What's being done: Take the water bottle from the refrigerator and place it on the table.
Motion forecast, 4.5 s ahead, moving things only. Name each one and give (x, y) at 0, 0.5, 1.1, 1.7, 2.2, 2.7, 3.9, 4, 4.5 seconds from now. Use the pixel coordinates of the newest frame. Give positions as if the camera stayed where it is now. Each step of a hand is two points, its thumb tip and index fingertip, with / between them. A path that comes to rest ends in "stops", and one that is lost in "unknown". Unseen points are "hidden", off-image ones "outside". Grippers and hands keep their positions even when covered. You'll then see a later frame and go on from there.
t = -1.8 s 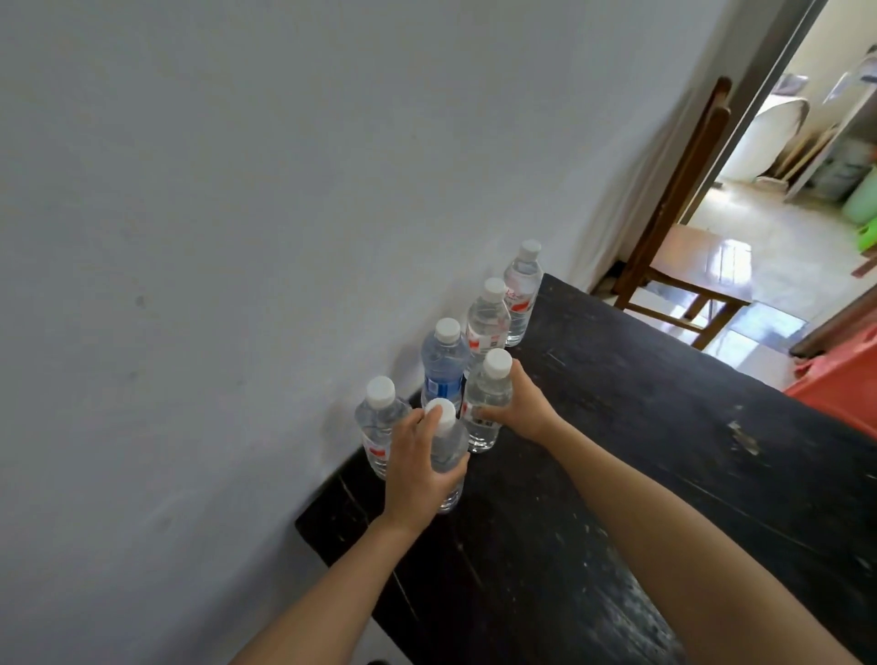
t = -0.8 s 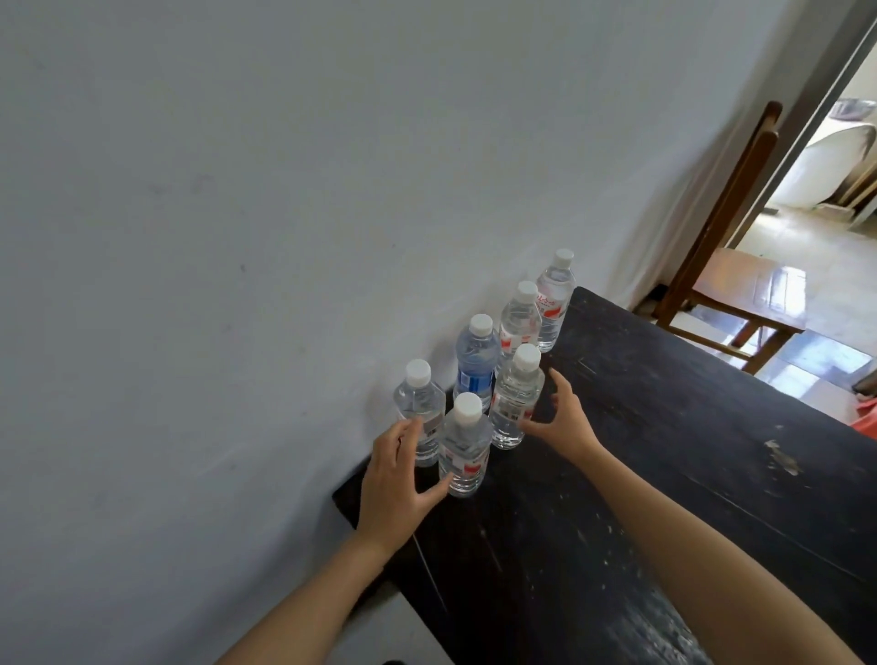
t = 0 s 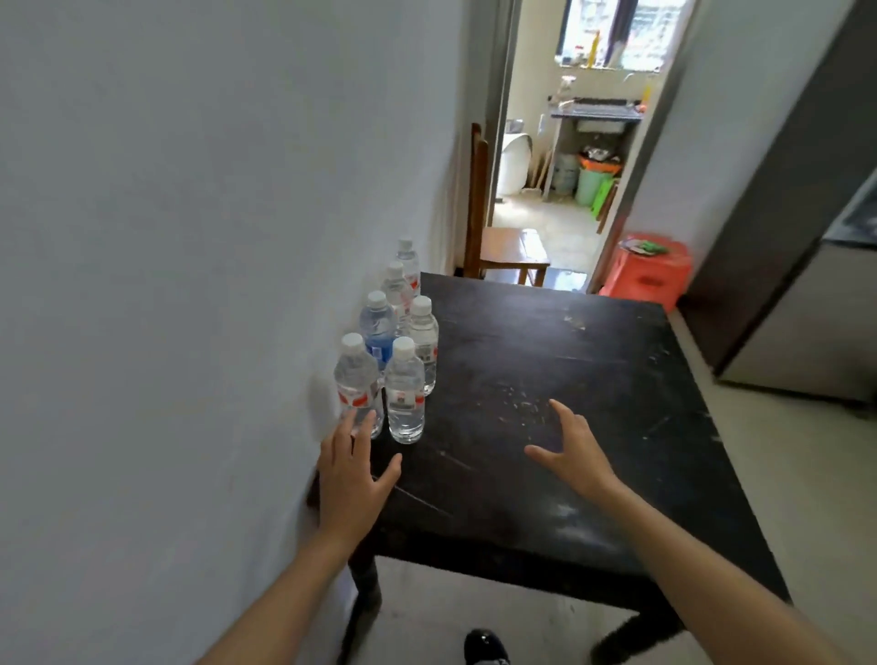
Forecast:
left hand: (398, 453)/(371, 411) (586, 529)/(569, 455) outside outside unknown
right hand: (523, 447)/(551, 397) outside unknown

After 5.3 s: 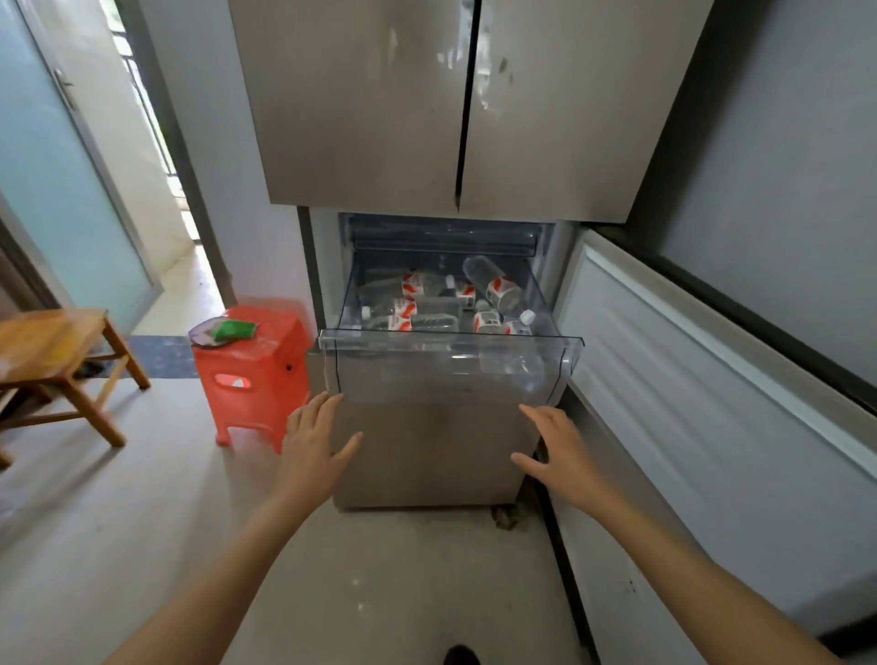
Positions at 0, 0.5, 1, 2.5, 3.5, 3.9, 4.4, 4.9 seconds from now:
clear water bottle with white cap: (411, 322) (411, 322) (411, 322) (409, 318) (397, 310) (399, 286) (405, 234) (402, 291)
clear water bottle with white cap: (422, 306) (422, 306) (422, 306) (418, 312) (455, 286) (455, 269) (473, 225) (492, 256)
left hand: (359, 434)/(339, 400) (387, 336)/(362, 316) (352, 302)/(340, 307) (373, 308)/(380, 294) (411, 317)/(398, 281) (420, 289)/(395, 261) (429, 229)/(387, 186) (437, 285)/(389, 231)
right hand: (509, 451)/(518, 400) (485, 323)/(489, 291) (403, 316)/(400, 292) (409, 330)/(400, 309) (443, 302)/(457, 258) (441, 291)/(459, 237) (460, 248)/(491, 184) (476, 279)/(510, 205)

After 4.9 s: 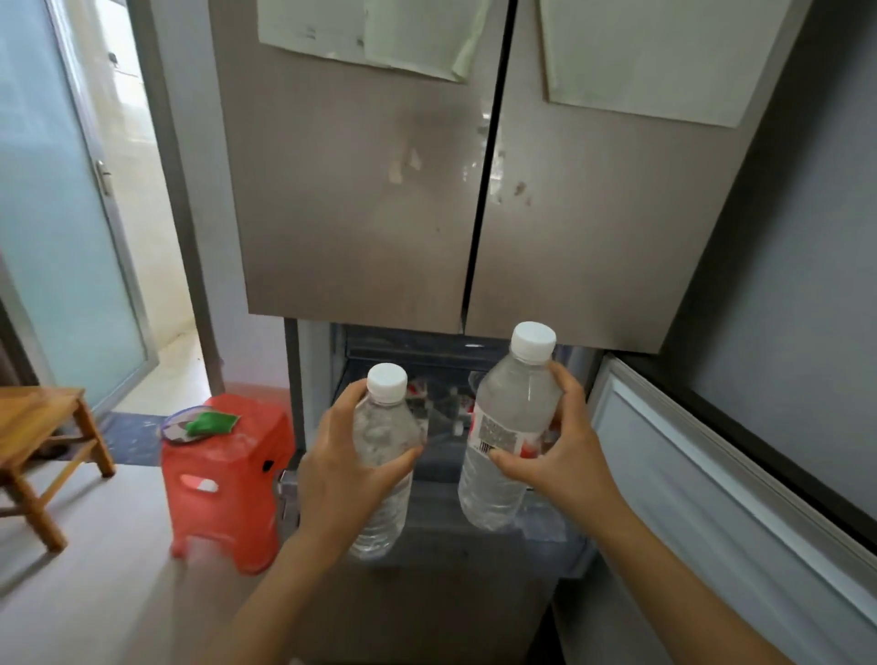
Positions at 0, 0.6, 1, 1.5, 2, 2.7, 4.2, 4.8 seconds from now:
clear water bottle with white cap: (382, 461) outside outside hidden hidden hidden hidden hidden
clear water bottle with white cap: (507, 428) outside outside hidden hidden hidden hidden hidden
left hand: (430, 456)/(371, 382) outside unknown
right hand: (483, 452)/(532, 362) outside/(478, 620) outside unknown

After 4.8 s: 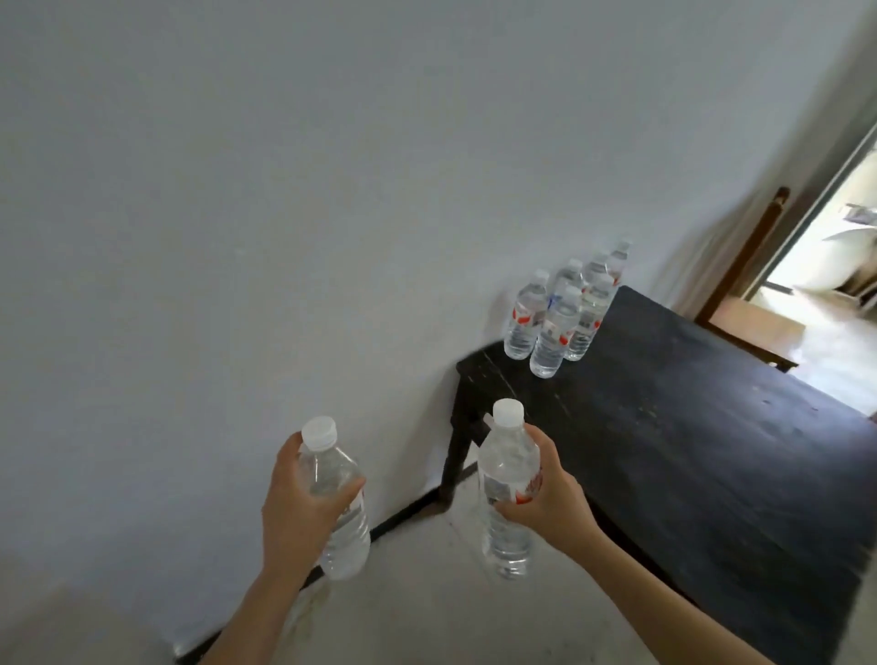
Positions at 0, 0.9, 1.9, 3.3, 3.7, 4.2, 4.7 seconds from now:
clear water bottle with white cap: (334, 498) (575, 416) (648, 316) (616, 310) stops
clear water bottle with white cap: (508, 488) (677, 460) (717, 361) (643, 302) stops
left hand: (370, 477)/(315, 432) (611, 410)/(587, 357) (674, 311)/(654, 277) (647, 307)/(615, 276) (682, 317)/(652, 282) (653, 322)/(640, 285) (614, 322)/(616, 280)
right hand: (490, 502)/(520, 418) (659, 456)/(711, 413) (703, 354)/(743, 330) (649, 312)/(683, 287) (694, 335)/(731, 310) (705, 360)/(733, 329) (716, 370)/(752, 331)

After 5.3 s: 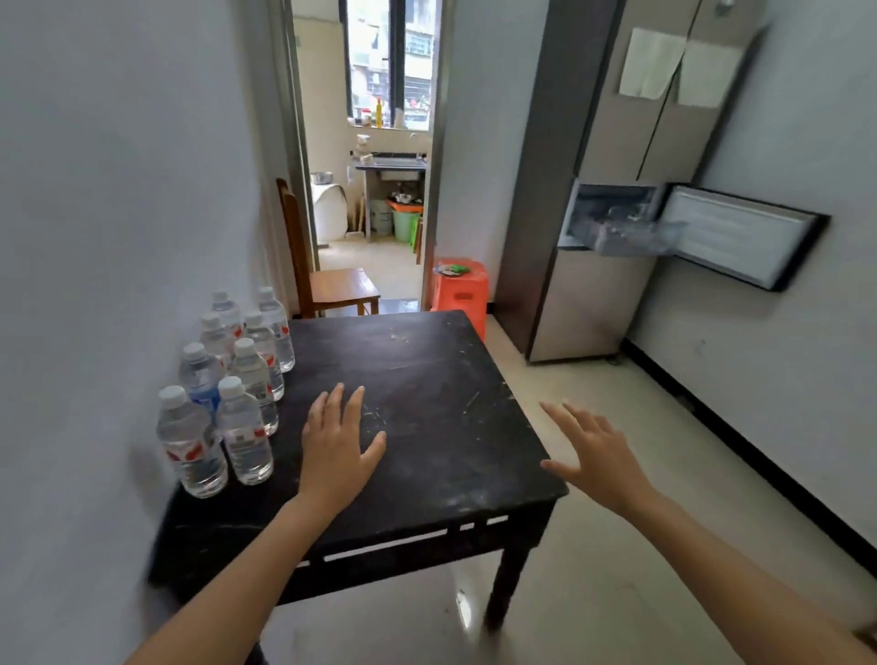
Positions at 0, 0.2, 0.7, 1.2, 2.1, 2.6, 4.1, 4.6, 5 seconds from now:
left hand: (382, 434)/(356, 396) (476, 432)/(454, 382) (865, 550)/(793, 478) outside outside outside/(860, 308) (711, 235)/(699, 223) (669, 220)/(652, 216) (642, 216)/(628, 211)
right hand: (539, 459)/(544, 394) (660, 493)/(670, 422) outside outside outside outside (759, 244)/(754, 225) (703, 226)/(700, 212) (664, 219)/(660, 208)

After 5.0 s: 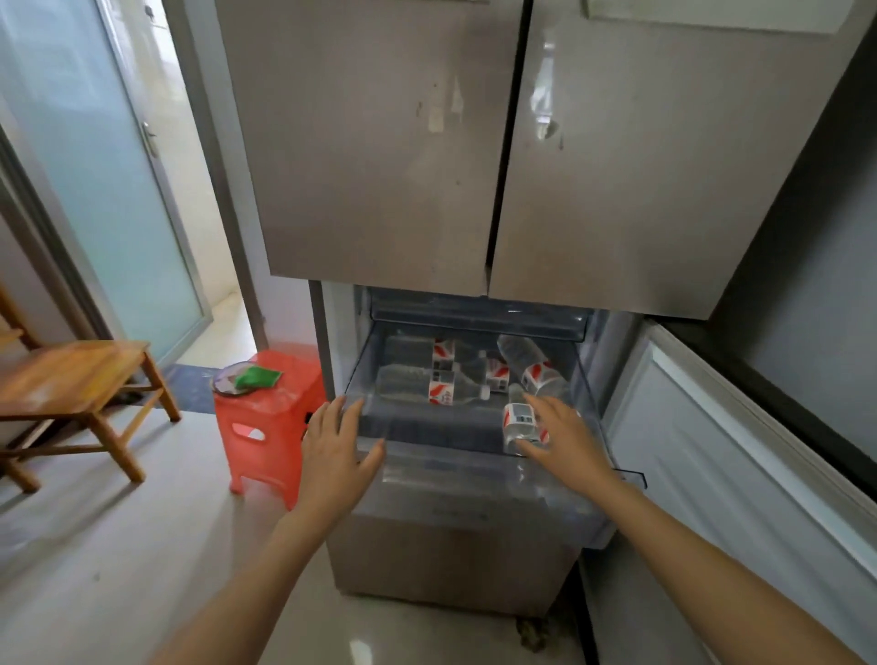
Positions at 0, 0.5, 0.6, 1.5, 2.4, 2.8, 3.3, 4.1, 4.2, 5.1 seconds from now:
clear water bottle with red and white label: (519, 425) (518, 421) (517, 422) (513, 408) (536, 419) (536, 417) (538, 415) (436, 314) (411, 313) (272, 527)
clear water bottle with red and white label: (432, 388) (432, 388) (432, 388) (432, 388) (429, 403) (448, 400) (446, 374) (294, 321) (268, 329) outside
left hand: (384, 436)/(360, 402) (388, 401)/(370, 390) (382, 396)/(365, 385) (421, 391)/(413, 369) (428, 418)/(438, 385) (447, 416)/(451, 381) (458, 398)/(448, 347) (327, 316)/(297, 297) (305, 324)/(273, 303) outside
right hand: (514, 439)/(524, 390) (507, 423)/(512, 400) (502, 418)/(511, 400) (496, 421)/(523, 349) (512, 425)/(565, 373) (514, 427)/(567, 370) (516, 422)/(566, 375) (421, 337)/(452, 249) (396, 335)/(421, 248) (266, 566)/(218, 462)

